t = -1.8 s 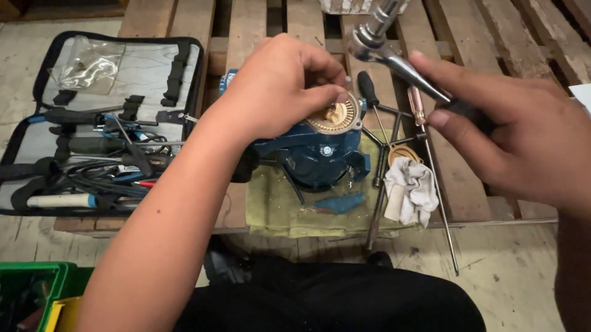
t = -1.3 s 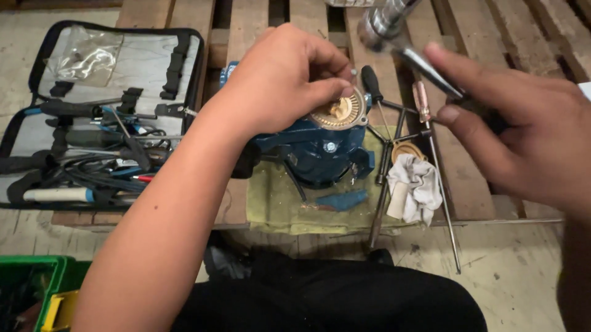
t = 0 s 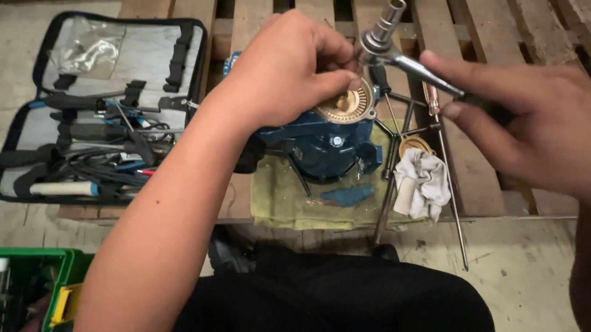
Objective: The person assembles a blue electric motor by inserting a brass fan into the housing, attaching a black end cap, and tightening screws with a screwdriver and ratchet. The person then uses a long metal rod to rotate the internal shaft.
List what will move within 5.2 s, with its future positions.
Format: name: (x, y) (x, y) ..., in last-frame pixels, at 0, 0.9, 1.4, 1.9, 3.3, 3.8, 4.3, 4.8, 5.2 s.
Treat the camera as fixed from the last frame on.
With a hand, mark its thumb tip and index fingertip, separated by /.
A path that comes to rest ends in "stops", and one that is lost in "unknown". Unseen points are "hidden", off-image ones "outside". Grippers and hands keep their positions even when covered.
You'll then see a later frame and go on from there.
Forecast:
chrome ratchet wrench with black grip: (441, 85) (450, 74) (443, 78) (438, 70) (450, 73) (442, 77) (444, 80) (449, 60) (422, 93)
steel nail: (354, 72) (341, 63) (346, 65) (344, 69) (348, 74) stops
left hand: (348, 79)/(351, 84) (342, 66)/(333, 71) (344, 70)/(340, 70) (340, 76)/(338, 78) (349, 82)/(339, 81) (345, 81)/(340, 82) (351, 87)/(339, 88) (349, 87)/(341, 88) (344, 87)/(340, 90)
right hand: (449, 112)/(425, 55) (455, 107)/(448, 44) (446, 107)/(434, 51) (440, 106)/(422, 43) (453, 107)/(448, 49) (459, 100)/(450, 86) (456, 115)/(443, 55) (461, 104)/(454, 47) (442, 119)/(427, 110)

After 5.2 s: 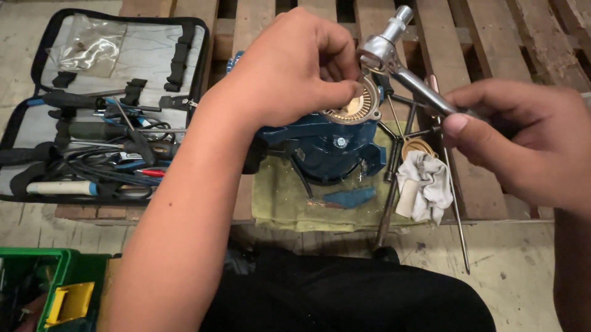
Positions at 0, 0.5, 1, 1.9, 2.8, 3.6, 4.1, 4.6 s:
chrome ratchet wrench with black grip: (429, 97) (452, 88) (450, 87) (410, 73) (429, 62) (373, 54) (433, 58) (500, 157)
steel nail: (360, 79) (360, 78) (360, 79) (353, 82) (343, 87) hidden hidden hidden
left hand: (352, 90)/(348, 93) (358, 91)/(350, 90) (357, 91)/(349, 91) (353, 95)/(346, 89) (349, 82)/(344, 84) (276, 2)/(292, 24) unknown
right hand: (449, 124)/(434, 115) (466, 130)/(459, 90) (465, 123)/(457, 80) (417, 108)/(412, 77) (440, 96)/(434, 64) (345, 101)/(378, 98) (396, 90)/(430, 99) (492, 167)/(487, 176)

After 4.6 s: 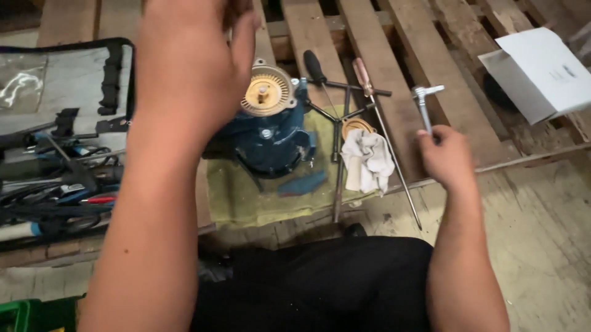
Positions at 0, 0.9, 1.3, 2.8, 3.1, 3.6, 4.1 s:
chrome ratchet wrench with black grip: (426, 120) (409, 127) hidden hidden (410, 140) stops
blue electric pump motor: (259, 124) (259, 124) (259, 124) (242, 83) (241, 89) (244, 107) (297, 131)
left hand: (244, 15)/(238, 22) (365, 178)/(361, 170) (134, 175)/(104, 164) (225, 108)/(176, 61) (227, 124)/(168, 77) (240, 148)/(192, 90) (298, 190)/(310, 158)
right hand: (420, 130)/(420, 139) (406, 135)/(416, 127) (401, 91)/(396, 87) (364, 106)/(355, 99) (404, 96)/(395, 94) (354, 113)/(349, 87) (362, 123)/(350, 99)

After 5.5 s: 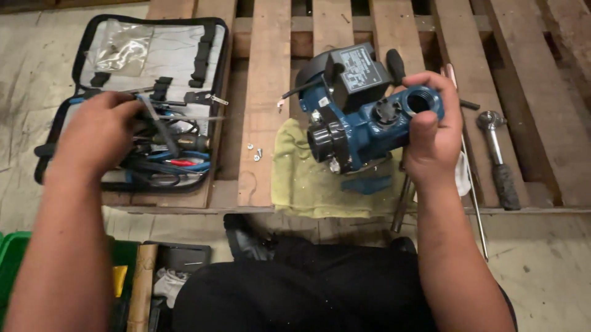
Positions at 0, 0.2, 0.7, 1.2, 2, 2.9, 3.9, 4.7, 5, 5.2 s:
blue electric pump motor: (362, 109) (368, 110) (372, 112) (385, 123) (423, 118) (373, 121) (396, 90) (406, 80) (410, 85) (412, 81)
long screwdriver with dark green handle: (152, 118) (115, 135) (61, 110) (150, 122) (558, 176) (454, 117) (570, 139) (532, 155) (447, 125) (420, 128)
left hand: (127, 123)/(142, 105) (105, 122)/(112, 105) (30, 103)/(31, 109) outside (451, 208)/(427, 135) (367, 189)/(315, 109) (389, 106)/(324, 62) (394, 75)/(335, 41) stops
right hand: (426, 120)/(409, 86) (425, 120)/(407, 86) (426, 119)/(411, 85) (428, 123)/(410, 87) (560, 180)/(509, 151) (430, 115)/(408, 102) outside/(571, 116) (553, 139)/(537, 136) (436, 125)/(431, 127) (387, 128)/(389, 132)

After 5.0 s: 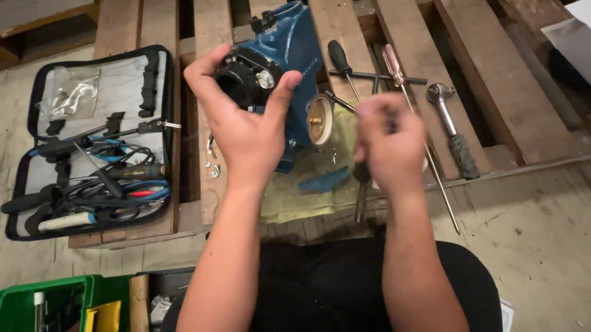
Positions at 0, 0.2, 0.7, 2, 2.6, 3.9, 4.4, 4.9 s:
long screwdriver with dark green handle: (374, 106) (352, 113) (353, 115) (338, 116) (337, 121) (340, 114) (342, 112) (335, 123)
left hand: (291, 75)/(224, 50) (286, 73)/(221, 53) (289, 82)/(222, 56) (295, 85)/(226, 60) stops
right hand: (359, 108)/(359, 111) (319, 120)/(323, 123) (333, 112)/(332, 120) (319, 126)/(323, 121) (321, 126)/(325, 127) (321, 120)/(327, 134) (323, 117)/(338, 136) (322, 132)/(320, 119)

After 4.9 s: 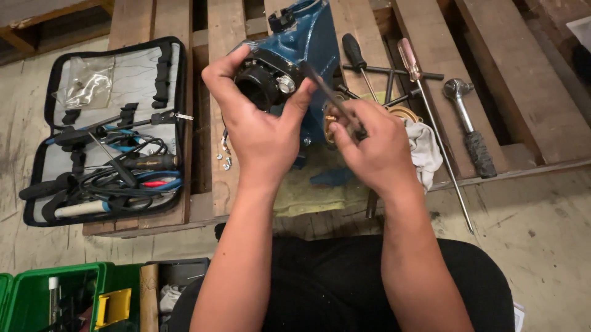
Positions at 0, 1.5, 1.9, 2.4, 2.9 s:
long screwdriver with dark green handle: (349, 118) (384, 108) (355, 108) stops
right hand: (336, 126)/(335, 113) (361, 100)/(367, 126) (333, 120)/(343, 133) (334, 113)/(343, 130) (337, 114)/(358, 132)

